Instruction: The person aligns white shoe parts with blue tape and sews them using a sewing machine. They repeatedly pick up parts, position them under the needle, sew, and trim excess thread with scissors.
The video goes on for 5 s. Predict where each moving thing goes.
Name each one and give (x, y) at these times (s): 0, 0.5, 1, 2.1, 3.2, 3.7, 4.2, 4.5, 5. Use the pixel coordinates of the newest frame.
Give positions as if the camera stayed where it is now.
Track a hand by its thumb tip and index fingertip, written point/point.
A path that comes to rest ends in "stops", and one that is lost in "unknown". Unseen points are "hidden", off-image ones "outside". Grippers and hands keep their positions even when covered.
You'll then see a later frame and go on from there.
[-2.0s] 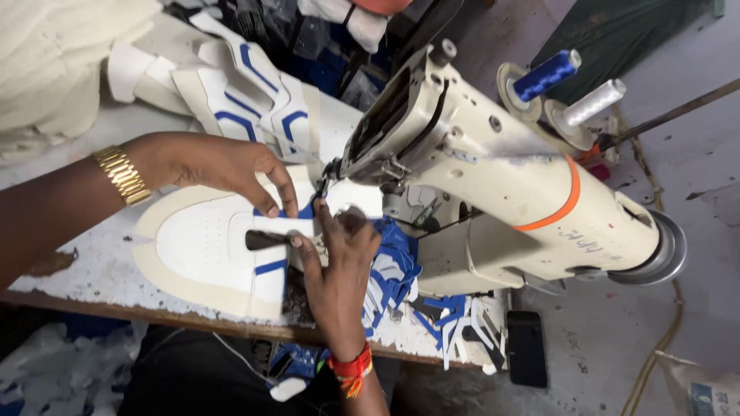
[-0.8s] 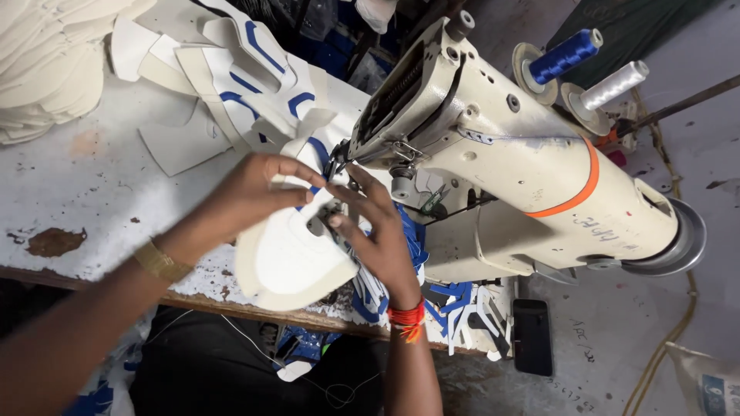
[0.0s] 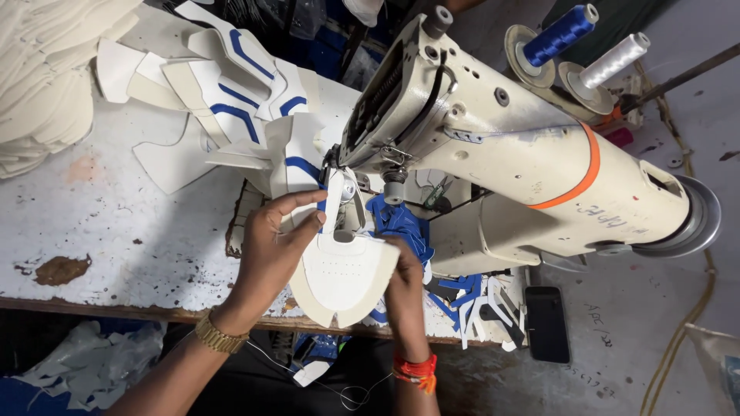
white shoe upper with rounded toe and blue stripes: (341, 240) (341, 235) (342, 239) (343, 229) (329, 175) (329, 191) (324, 178) stops
white shoe upper with blue stripes: (217, 110) (217, 110) (217, 110) (217, 110) (217, 110) (217, 110) (230, 119) (233, 141) (230, 141)
dark metal scissors: hidden hidden hidden hidden (310, 277) (309, 280) (306, 267) (293, 258) (283, 244)
left hand: (323, 218)/(327, 195) (324, 221)/(326, 195) (323, 219)/(325, 193) (319, 222)/(323, 193) (300, 172)/(303, 150) (272, 137)/(305, 151) (276, 165)/(266, 138) (277, 181)/(269, 170) (273, 183)/(267, 177)
right hand: (373, 256)/(364, 245) (407, 257)/(389, 241) (412, 241)/(415, 218) (369, 236)/(373, 220) (400, 212)/(385, 197) (327, 297)/(326, 268) (308, 318)/(316, 285) (300, 289)/(307, 250) (293, 278)/(298, 235)

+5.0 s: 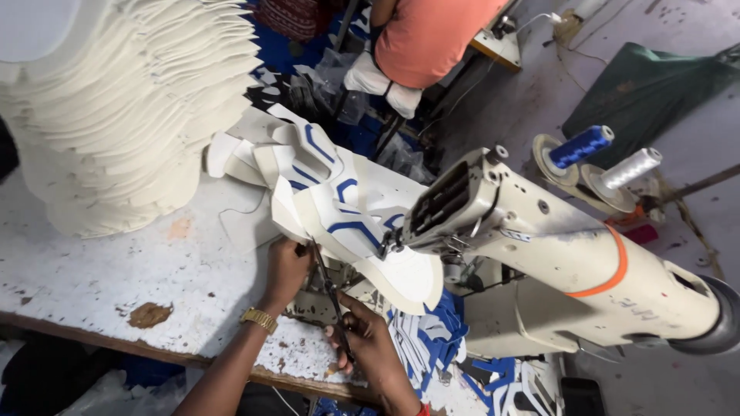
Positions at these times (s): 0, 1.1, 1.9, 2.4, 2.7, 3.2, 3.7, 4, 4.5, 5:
white shoe upper with rounded toe and blue stripes: (379, 248) (379, 248) (362, 276) (363, 273) (368, 279) (368, 279) (370, 279) (372, 276) (379, 276) (371, 276)
white shoe upper with blue stripes: (294, 210) (286, 189) stops
dark metal scissors: (332, 300) hidden (400, 354) stops
sewing machine handwheel: (719, 315) (719, 315) (719, 315) (719, 315) (708, 311) (711, 318) (714, 313) (711, 307) stops
left hand: (319, 246)/(314, 240) (264, 215)/(249, 206) (359, 262)/(360, 247) (359, 266)/(359, 250) (368, 274)/(368, 248) (365, 272)/(368, 248) (365, 270)/(368, 249) (367, 270)/(366, 247) (370, 276)/(356, 237) (358, 285)/(353, 253)

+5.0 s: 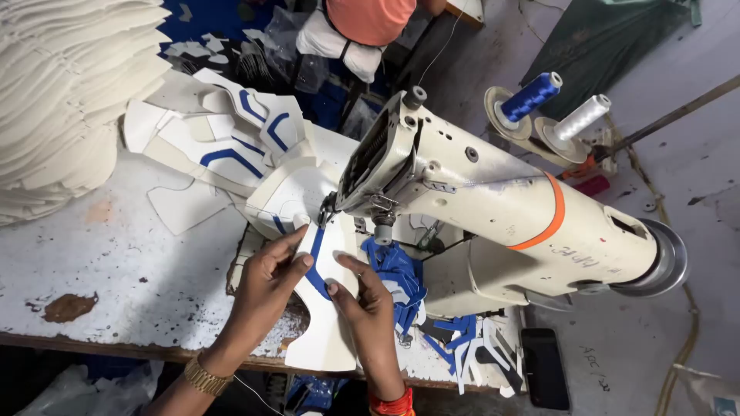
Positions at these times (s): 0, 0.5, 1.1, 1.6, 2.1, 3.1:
white shoe upper with rounded toe and blue stripes: (318, 248) (320, 240) (323, 228) (314, 231) (309, 226) (304, 231)
left hand: (311, 260)/(307, 226) (312, 244)/(308, 215) (313, 218)/(321, 197) (316, 210)/(331, 202) (309, 245)/(285, 202) (304, 217)/(303, 190)
right hand: (332, 285)/(337, 258) (334, 269)/(340, 241) (340, 249)/(348, 227) (330, 248)/(347, 231) (344, 237)/(357, 220) (331, 225)/(333, 217)

